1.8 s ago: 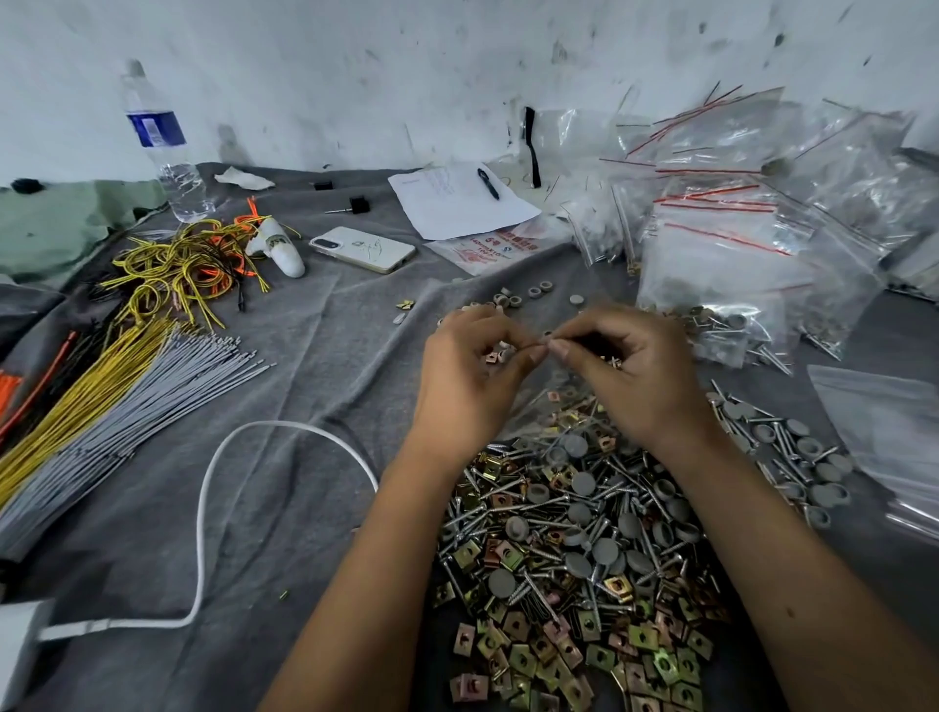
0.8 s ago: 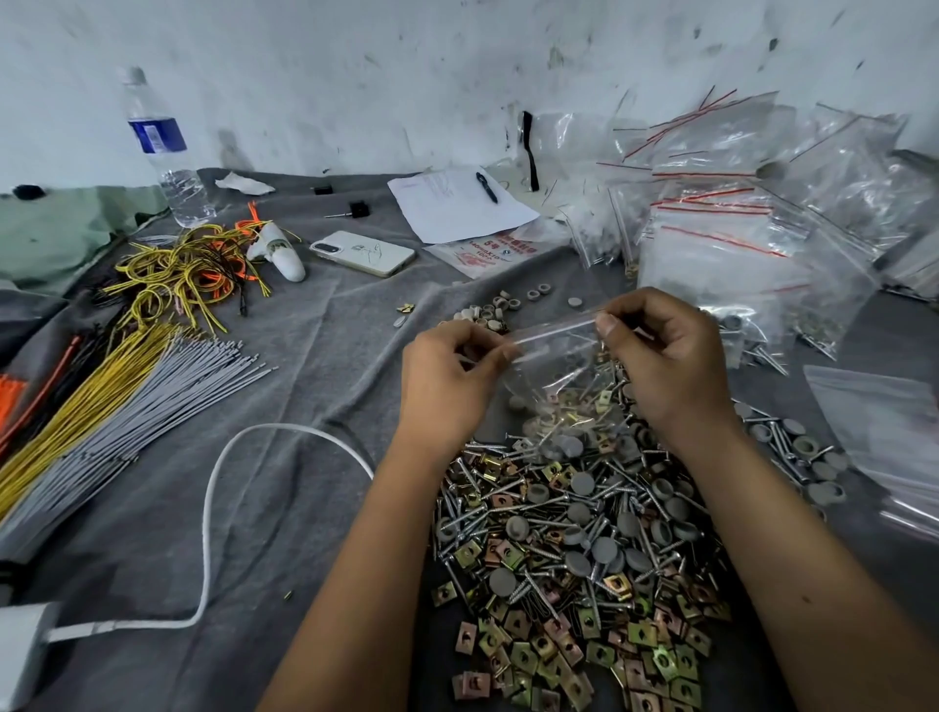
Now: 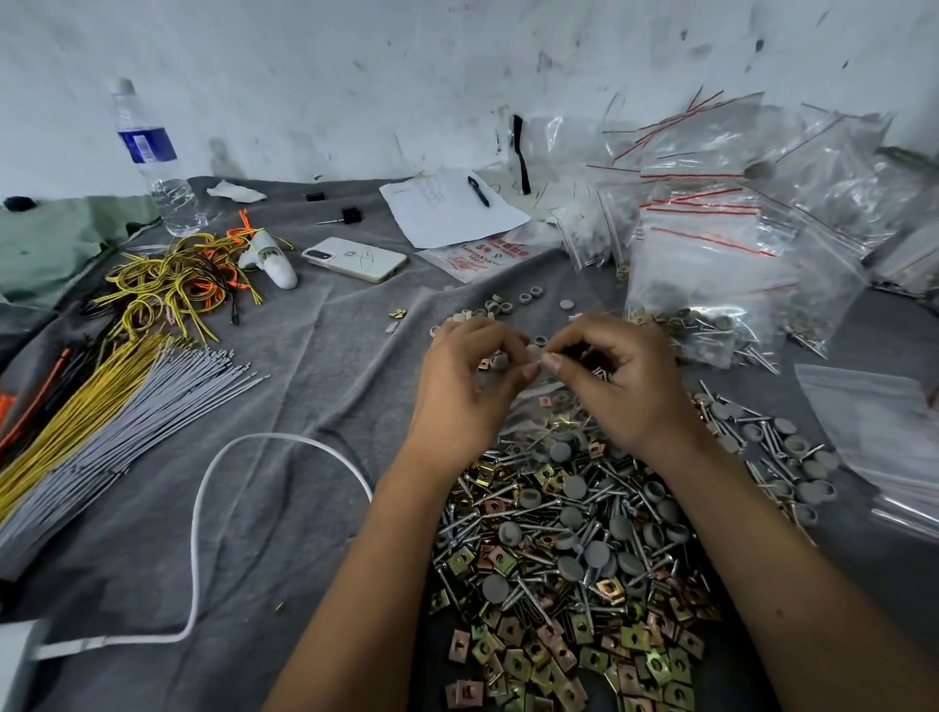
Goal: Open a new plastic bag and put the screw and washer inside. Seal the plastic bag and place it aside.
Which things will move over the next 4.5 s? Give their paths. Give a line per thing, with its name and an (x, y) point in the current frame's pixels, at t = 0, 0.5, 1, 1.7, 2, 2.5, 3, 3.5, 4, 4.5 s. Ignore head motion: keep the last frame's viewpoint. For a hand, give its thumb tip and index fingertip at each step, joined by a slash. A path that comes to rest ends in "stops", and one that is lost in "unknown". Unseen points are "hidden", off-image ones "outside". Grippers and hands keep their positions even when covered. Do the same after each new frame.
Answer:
clear zip bag with hardware: (537, 402) (544, 412) (604, 351) (800, 306) (803, 314) (779, 338) stops
small clear zip bag: hidden hidden hidden (890, 443) (881, 439) (821, 295) (541, 326) (507, 322) (564, 309) (587, 305)
empty clear zip bag: hidden hidden hidden hidden hidden hidden (583, 307) (640, 316) (696, 325) (890, 410)
left hand: (534, 367)/(525, 369) (532, 366)/(539, 370) (564, 302)/(567, 305) (818, 319)/(787, 296) (811, 352)/(782, 310) (770, 298)/(737, 313) (493, 339)/(501, 355) (514, 322)/(512, 358) (530, 321)/(555, 329) (550, 286)/(552, 308)
right hand: (546, 358)/(544, 354) (540, 359)/(542, 361) (661, 278)/(652, 297) (840, 371)/(864, 356) (868, 414)/(896, 403) (842, 252)/(876, 220) (596, 304)/(598, 319) (506, 354)/(534, 352) (757, 291)/(744, 336) (748, 306)/(749, 331)

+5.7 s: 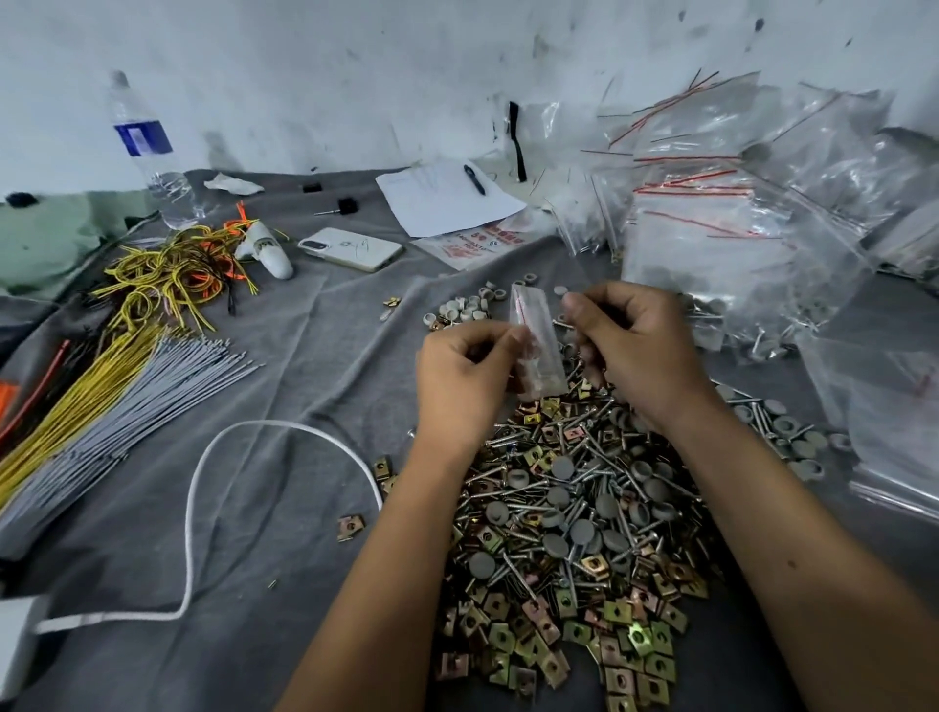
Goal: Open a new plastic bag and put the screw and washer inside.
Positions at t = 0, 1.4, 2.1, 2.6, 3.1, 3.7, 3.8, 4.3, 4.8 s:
small clear zip bag: (538, 345) (536, 316) (530, 321) (512, 308) (409, 279) (499, 358) (501, 360) (501, 356) (499, 349)
left hand: (515, 330)/(529, 347) (500, 326)/(500, 348) (514, 326)/(516, 351) (466, 320)/(468, 336) (375, 302)/(372, 311) (489, 359)/(488, 359) (495, 351)/(494, 358) (482, 334)/(486, 346) (481, 333)/(484, 346)
right hand: (569, 298)/(562, 314) (577, 299)/(568, 312) (545, 316)/(538, 329) (549, 311)/(554, 330) (490, 401)/(481, 380) (503, 340)/(502, 325) (498, 344)/(495, 325) (513, 351)/(508, 330) (507, 366)/(508, 344)

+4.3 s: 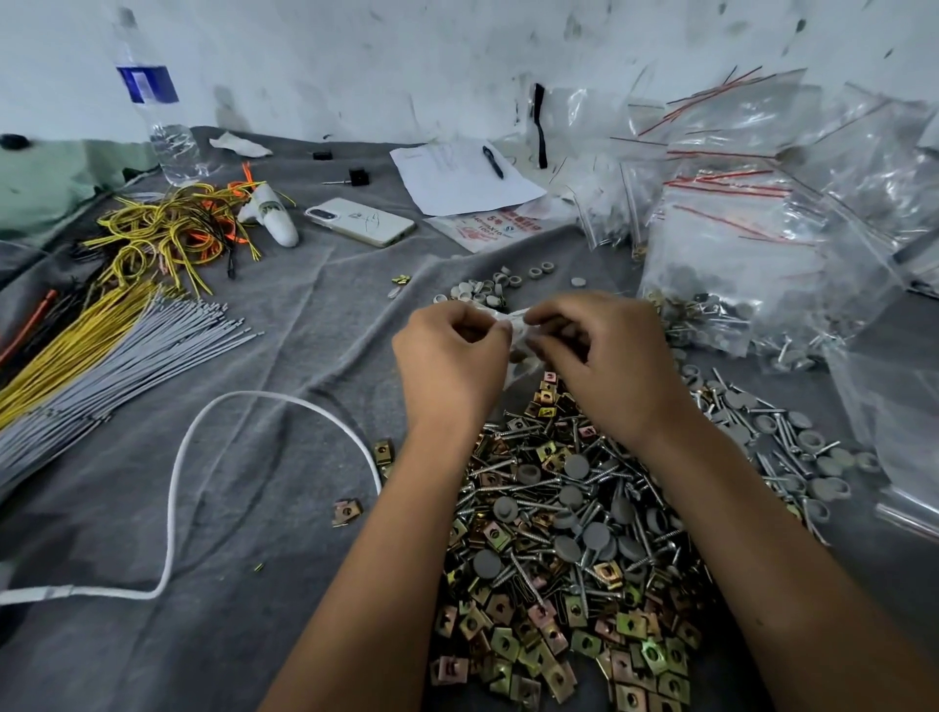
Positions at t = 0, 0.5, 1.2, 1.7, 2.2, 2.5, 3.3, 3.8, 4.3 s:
small clear zip bag: (518, 344) (517, 336) (489, 326) (522, 349) (523, 343) (520, 341) stops
round grey washer cap: (528, 474) (528, 474) (501, 500) hidden hidden hidden hidden hidden hidden
left hand: (499, 319)/(503, 332) (498, 318)/(501, 332) (470, 317)/(472, 337) (506, 328)/(503, 337) stops
right hand: (531, 339)/(528, 317) (525, 354)/(528, 331) (496, 521)/(476, 500) (533, 331)/(533, 320) (537, 383)/(536, 372) (567, 475)/(561, 448) (554, 381)/(561, 350) (529, 353)/(535, 337) (506, 458)/(500, 439)

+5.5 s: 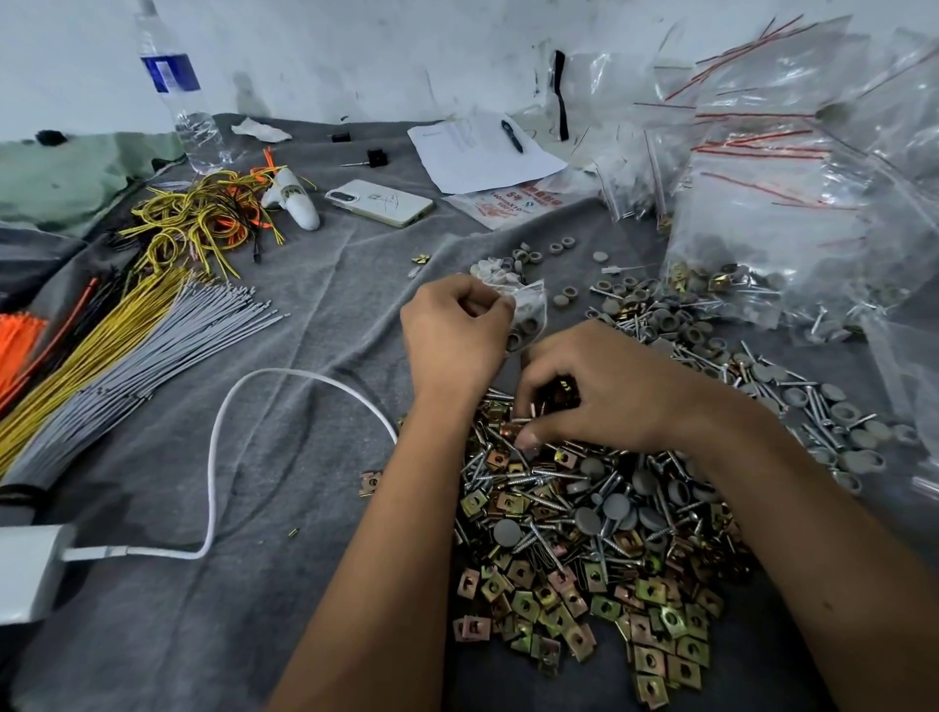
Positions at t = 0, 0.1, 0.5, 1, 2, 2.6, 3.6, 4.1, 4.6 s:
small clear zip bag: (525, 313) (526, 312) (530, 315) (546, 320) (545, 319) (529, 309) (504, 261) (484, 274) (509, 317)
silver screw: (519, 421) (521, 409) (547, 333) hidden hidden hidden hidden hidden hidden
left hand: (508, 295)/(506, 310) (508, 296)/(507, 310) (513, 298)/(513, 311) (536, 304)/(535, 316) (527, 295)/(527, 312) (508, 301)/(507, 314) (435, 149)/(450, 136) (426, 230)/(433, 230) (488, 305)/(493, 313)
right hand: (510, 443)/(513, 424) (510, 422)/(515, 406) (553, 325)/(541, 315) (561, 300)/(545, 286) (575, 276)/(588, 281) (566, 282)/(568, 271) (530, 196)/(554, 163) (463, 487)/(445, 464) (519, 334)/(520, 324)

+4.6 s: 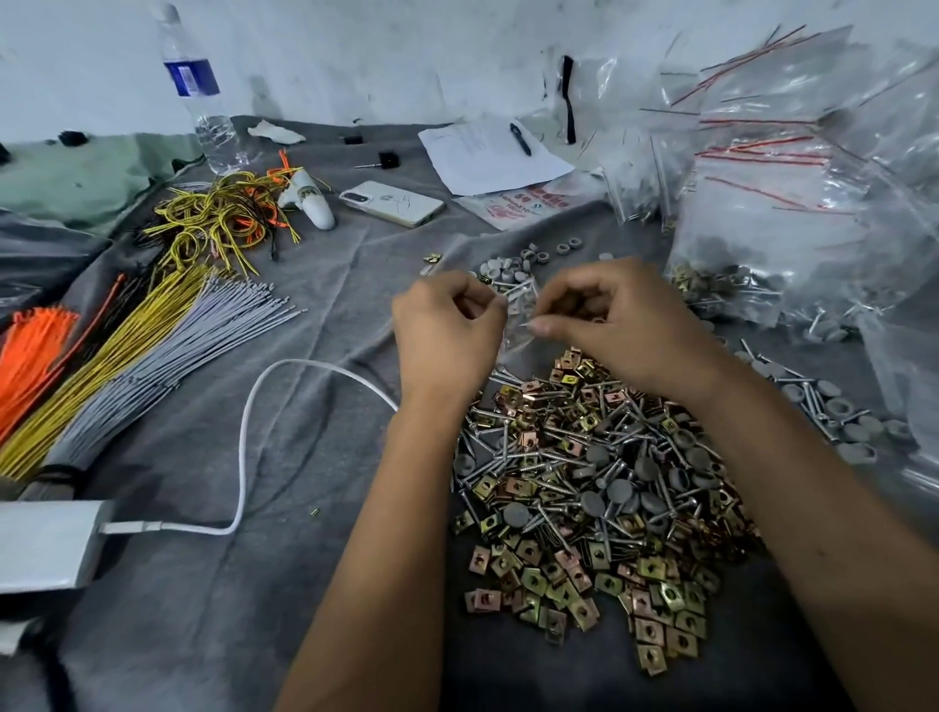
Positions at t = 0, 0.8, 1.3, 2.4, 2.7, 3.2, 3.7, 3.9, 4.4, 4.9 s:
small clear zip bag: (518, 314) (503, 304) (505, 304) (535, 312) (537, 312) (538, 315) (555, 328) stops
left hand: (498, 303)/(503, 310) (478, 287)/(481, 303) (479, 289)/(483, 302) (511, 290)/(518, 301) (512, 291)/(519, 305) (516, 292)/(521, 306) (541, 304)/(542, 318) (540, 301)/(541, 318) (534, 301)/(536, 318) (528, 299)/(531, 317)
right hand: (528, 330)/(529, 321) (488, 441)/(502, 407) (508, 387)/(510, 383) (553, 378)/(545, 357) (553, 384)/(556, 357) (577, 341)/(564, 318) (565, 326)/(568, 298) (583, 309)/(590, 289) (591, 307)/(594, 292) (579, 354)/(577, 341)

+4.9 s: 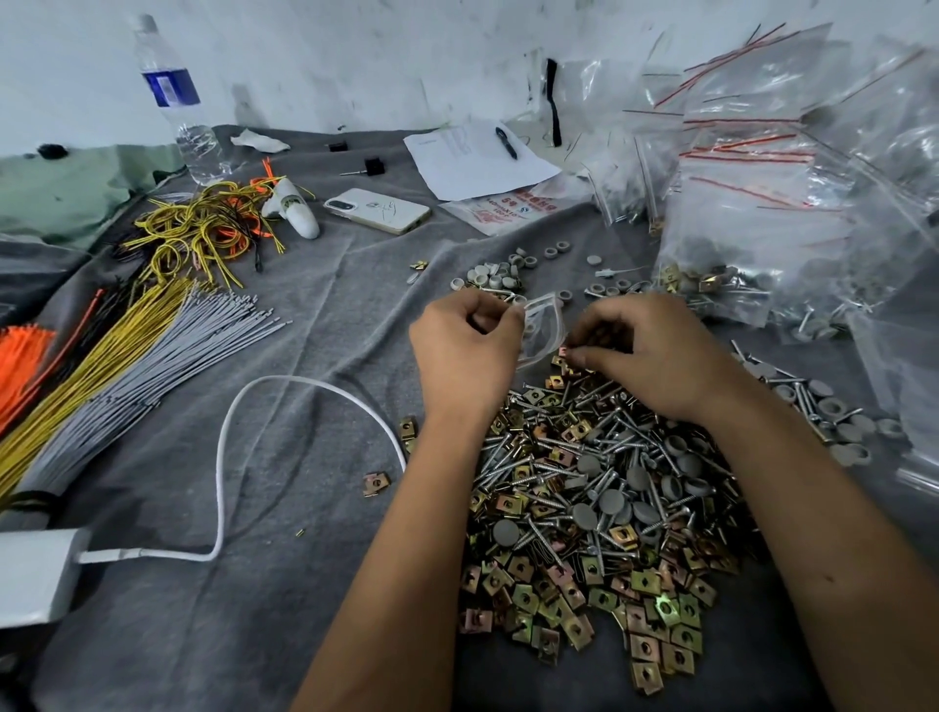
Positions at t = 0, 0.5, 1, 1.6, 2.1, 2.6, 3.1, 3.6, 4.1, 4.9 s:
small clear zip bag: (540, 327) (544, 334) (539, 332) (514, 313) (524, 317) (533, 321) stops
square brass clip washer: (563, 354) (558, 326) (559, 327) hidden hidden hidden hidden hidden hidden hidden
left hand: (515, 305)/(518, 323) (529, 310)/(529, 327) (519, 308)/(523, 315) (484, 298)/(493, 301) (495, 301)/(503, 305) (506, 302)/(515, 310) stops
right hand: (568, 360)/(566, 347) (567, 321)/(559, 307) (569, 326)/(556, 304) (580, 330)/(566, 317) (568, 349)/(552, 339) (577, 316)/(566, 298) (572, 333)/(570, 317) (591, 328)/(586, 311) (582, 318)/(579, 309) (572, 348)/(573, 339)

